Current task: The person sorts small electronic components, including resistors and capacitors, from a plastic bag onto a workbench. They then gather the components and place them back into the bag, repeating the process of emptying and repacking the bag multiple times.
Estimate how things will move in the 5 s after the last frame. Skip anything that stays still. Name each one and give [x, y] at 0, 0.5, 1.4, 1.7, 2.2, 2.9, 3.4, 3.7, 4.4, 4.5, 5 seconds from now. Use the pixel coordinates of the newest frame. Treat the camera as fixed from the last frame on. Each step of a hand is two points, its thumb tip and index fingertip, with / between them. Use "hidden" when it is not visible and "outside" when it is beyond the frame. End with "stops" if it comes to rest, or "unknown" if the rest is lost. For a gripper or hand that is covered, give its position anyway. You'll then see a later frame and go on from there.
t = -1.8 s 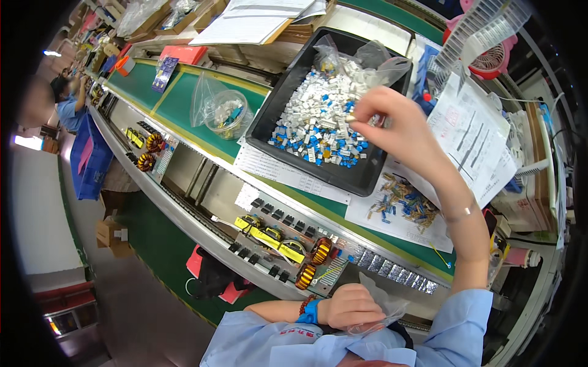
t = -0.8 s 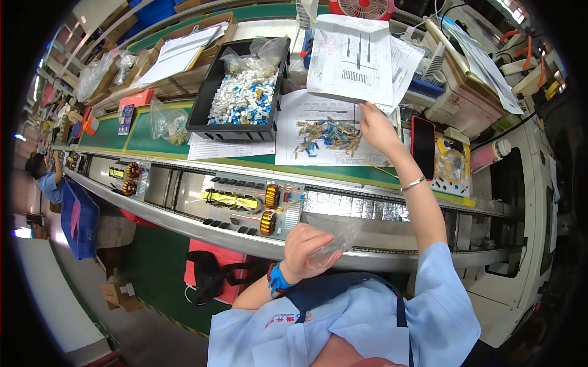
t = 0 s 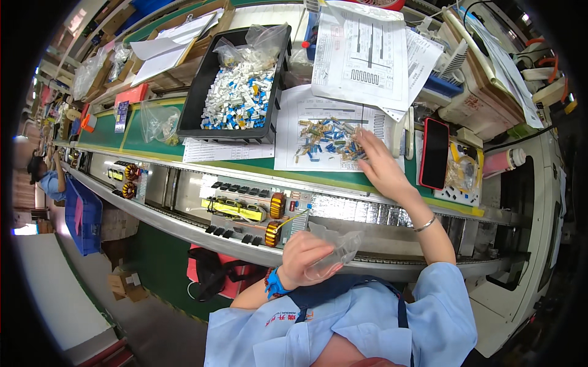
clear plastic zip bag: [333, 250] [340, 247] [336, 252] [235, 199] [332, 124] [336, 122] [327, 125] [324, 125] [318, 124] [322, 128] [295, 139]
bunch of blue and tan resistors: [331, 140] [334, 141] [307, 137] [310, 130] [366, 91] [347, 81] [332, 88] [320, 97] [323, 150] [327, 150] [288, 151]
left hand: [342, 261]/[334, 248] [343, 267]/[340, 248] [336, 268]/[328, 249] [256, 208]/[203, 177] [340, 138]/[317, 101] [350, 127]/[329, 92] [340, 125]/[320, 90] [336, 126]/[311, 92] [326, 133]/[303, 97] [325, 131]/[308, 105] [275, 122]/[279, 111]
right hand: [360, 161]/[357, 138] [365, 174]/[370, 143] [307, 143]/[308, 131] [312, 133]/[311, 124] [363, 70]/[359, 75] [360, 54]/[345, 60] [347, 62]/[332, 65] [336, 74]/[320, 79] [336, 105]/[338, 101] [336, 112]/[337, 110] [343, 173]/[337, 155]

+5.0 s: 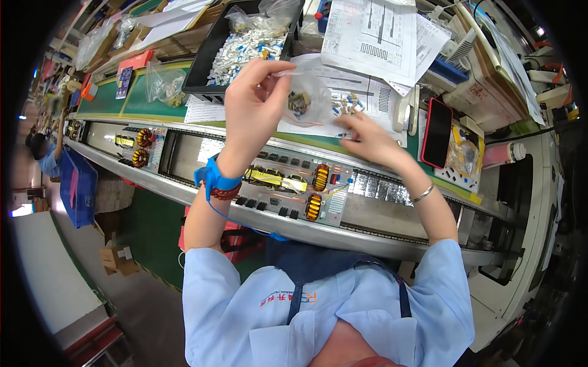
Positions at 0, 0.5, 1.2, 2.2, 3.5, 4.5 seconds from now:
clear plastic zip bag: [305, 95] [253, 122] [248, 125] [244, 134] [304, 91] [317, 93]
bunch of blue and tan resistors: [299, 103] [259, 121] [253, 125] [249, 131] [297, 103] [319, 111]
left hand: [287, 78]/[291, 67] [236, 105]/[241, 91] [227, 109]/[229, 94] [225, 119]/[227, 104] [290, 78]/[291, 70] [319, 57]/[321, 67]
right hand: [346, 141]/[342, 124] [363, 128]/[360, 115] [323, 158]/[319, 158] [287, 116]/[290, 92] [325, 92]/[332, 97] [331, 31]/[324, 43]

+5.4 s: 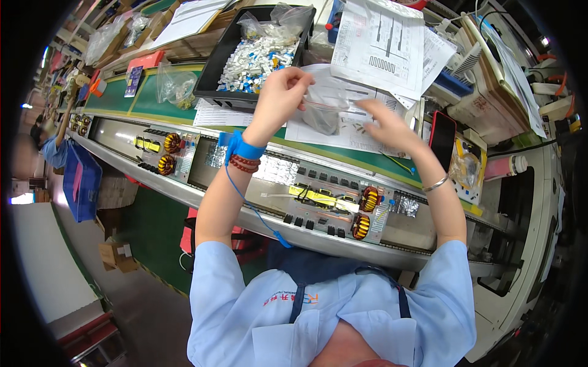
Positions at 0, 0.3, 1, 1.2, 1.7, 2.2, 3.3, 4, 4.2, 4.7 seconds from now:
clear plastic zip bag: [323, 107] [307, 109] [309, 110] [305, 111] [295, 121] [305, 117] [288, 109] [282, 72] [314, 76] [337, 106]
bunch of blue and tan resistors: [322, 120] [308, 121] [308, 119] [306, 119] [296, 118] [297, 116] [290, 119] [276, 93] [285, 100] [313, 112]
left hand: [311, 79]/[314, 85] [292, 85]/[295, 91] [294, 89]/[297, 94] [292, 87]/[294, 92] [271, 117]/[273, 118] [285, 111]/[287, 111] [280, 84]/[285, 87] [279, 110]/[282, 85] [294, 119]/[287, 90] [289, 122]/[304, 93]
right hand: [368, 118]/[358, 107] [366, 144]/[353, 132] [360, 101]/[357, 95] [322, 90]/[315, 85] [337, 128]/[320, 104] [348, 134]/[341, 129] [294, 106]/[290, 103] [305, 17]/[288, 29] [377, 28]/[344, 31] [372, 111]/[344, 97]

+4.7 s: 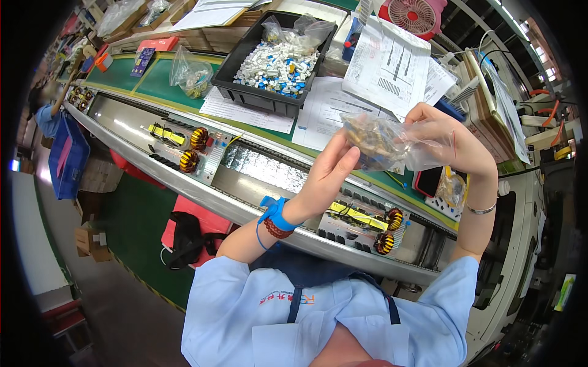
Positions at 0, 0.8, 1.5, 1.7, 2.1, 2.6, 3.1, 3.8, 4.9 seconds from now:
clear plastic zip bag: [395, 143] [389, 160] [386, 152] [389, 149] [378, 156] [376, 156] [374, 156] [373, 144] [379, 86]
bunch of blue and tan resistors: [373, 143] [367, 156] [367, 157] [363, 152] [363, 159] [359, 156] [349, 153] [352, 152] [361, 101]
left hand: [354, 148]/[364, 123] [340, 158]/[355, 127] [344, 158]/[351, 124] [356, 176]/[348, 124] [355, 179]/[350, 126] [352, 180]/[344, 121] [344, 174]/[337, 118] [328, 152]/[329, 120] [345, 93]/[359, 87]
right hand: [421, 153]/[400, 136] [401, 180]/[393, 138] [406, 153]/[398, 134] [398, 153]/[392, 137] [385, 151]/[383, 140] [375, 166]/[371, 143] [384, 162]/[382, 150] [384, 148]/[386, 141] [428, 80]/[434, 81]

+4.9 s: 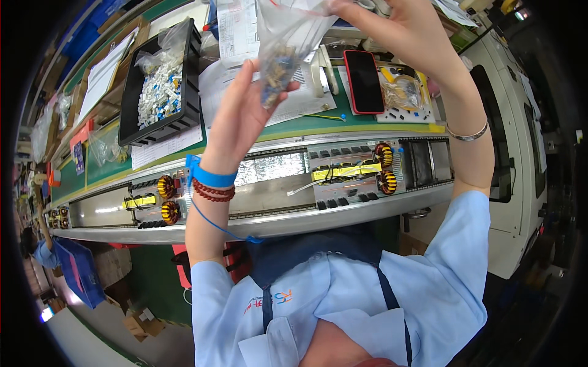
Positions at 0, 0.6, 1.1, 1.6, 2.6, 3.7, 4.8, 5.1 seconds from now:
clear plastic zip bag: [287, 46] [333, 78] [322, 81] [310, 92] [325, 163] [302, 159] [278, 104] [269, 110]
bunch of blue and tan resistors: [277, 72] [327, 108] [326, 127] [314, 139] [312, 189] [287, 162] [273, 107] [260, 113]
left hand: [258, 73]/[272, 55] [330, 105]/[347, 79] [297, 129]/[330, 87] [249, 136]/[322, 94] [314, 200]/[312, 156] [282, 166]/[284, 143] [251, 98]/[250, 94] [237, 108]/[237, 99]
right hand: [334, 11]/[342, 8] [480, 45]/[475, 21] [418, 201]/[419, 201] [406, 197]/[407, 197] [383, 118]/[368, 123] [329, 157]/[313, 152] [300, 105]/[290, 96] [299, 107]/[292, 102]

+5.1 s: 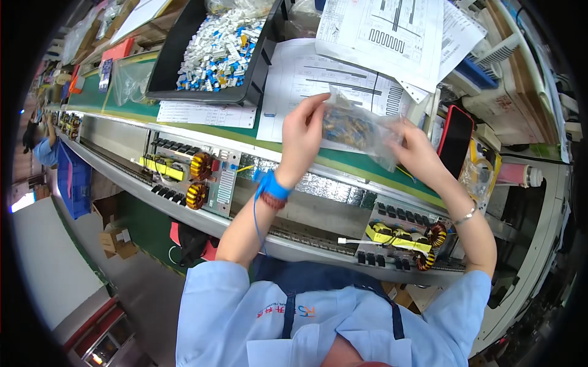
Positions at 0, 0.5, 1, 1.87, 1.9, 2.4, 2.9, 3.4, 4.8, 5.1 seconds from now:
clear plastic zip bag: [358, 128] [356, 129] [365, 128] [346, 128] [346, 127] [349, 130] [348, 130] [346, 127] stops
bunch of blue and tan resistors: [346, 127] [350, 128] [360, 130] [340, 130] [340, 128] [344, 132] [343, 131] stops
left hand: [325, 107]/[328, 95] [326, 123]/[326, 106] [336, 127]/[339, 108] [314, 131]/[309, 114] [315, 132]/[310, 113] [315, 141]/[313, 115] [314, 141]/[311, 115] [316, 145]/[311, 111] [307, 138]/[308, 112] [311, 137]/[314, 110]
right hand: [390, 144]/[385, 131] [380, 148]/[370, 122] [385, 140]/[369, 123] [367, 148]/[354, 126] [367, 148]/[353, 127] [372, 139]/[362, 125] [375, 135]/[364, 118] [363, 140]/[357, 117] [373, 135]/[360, 111] [369, 138]/[354, 127]

